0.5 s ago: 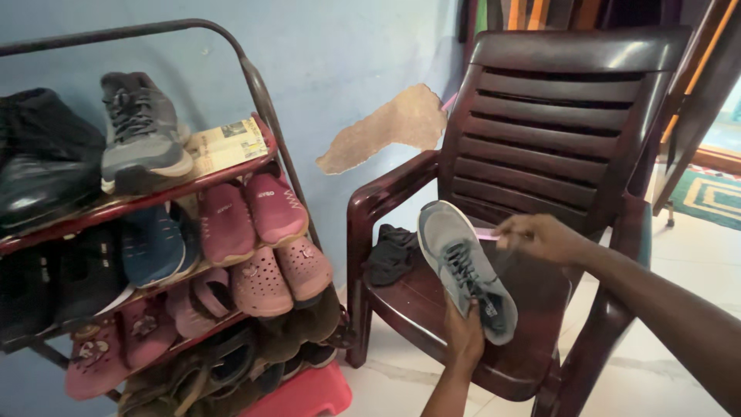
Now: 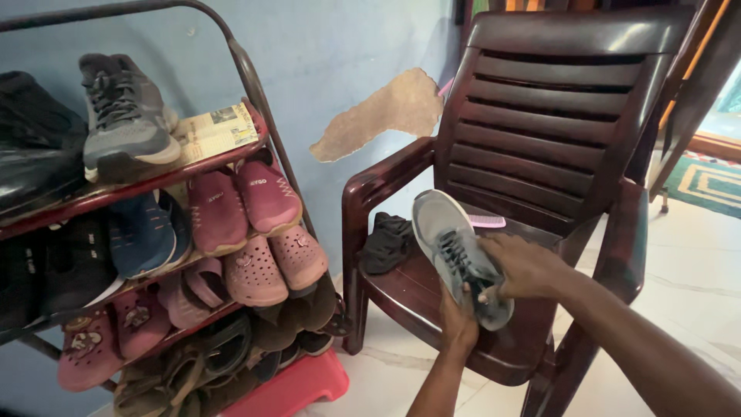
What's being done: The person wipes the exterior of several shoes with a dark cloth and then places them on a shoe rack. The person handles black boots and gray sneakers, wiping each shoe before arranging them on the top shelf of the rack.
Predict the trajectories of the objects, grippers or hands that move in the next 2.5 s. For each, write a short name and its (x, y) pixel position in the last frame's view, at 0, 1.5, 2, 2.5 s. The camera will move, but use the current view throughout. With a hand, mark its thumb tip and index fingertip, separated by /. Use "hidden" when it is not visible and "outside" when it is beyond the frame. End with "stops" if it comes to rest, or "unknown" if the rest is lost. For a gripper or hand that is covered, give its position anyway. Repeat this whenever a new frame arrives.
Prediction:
gray sneaker: (460, 257) (486, 269) (484, 265) (488, 276)
left hand: (468, 283)/(452, 266) (446, 265)/(431, 252) (471, 287)/(479, 266) (479, 289)/(487, 267)
right hand: (488, 294)/(476, 238) (508, 286)/(524, 256) (518, 295)/(505, 271) (513, 289)/(499, 264)

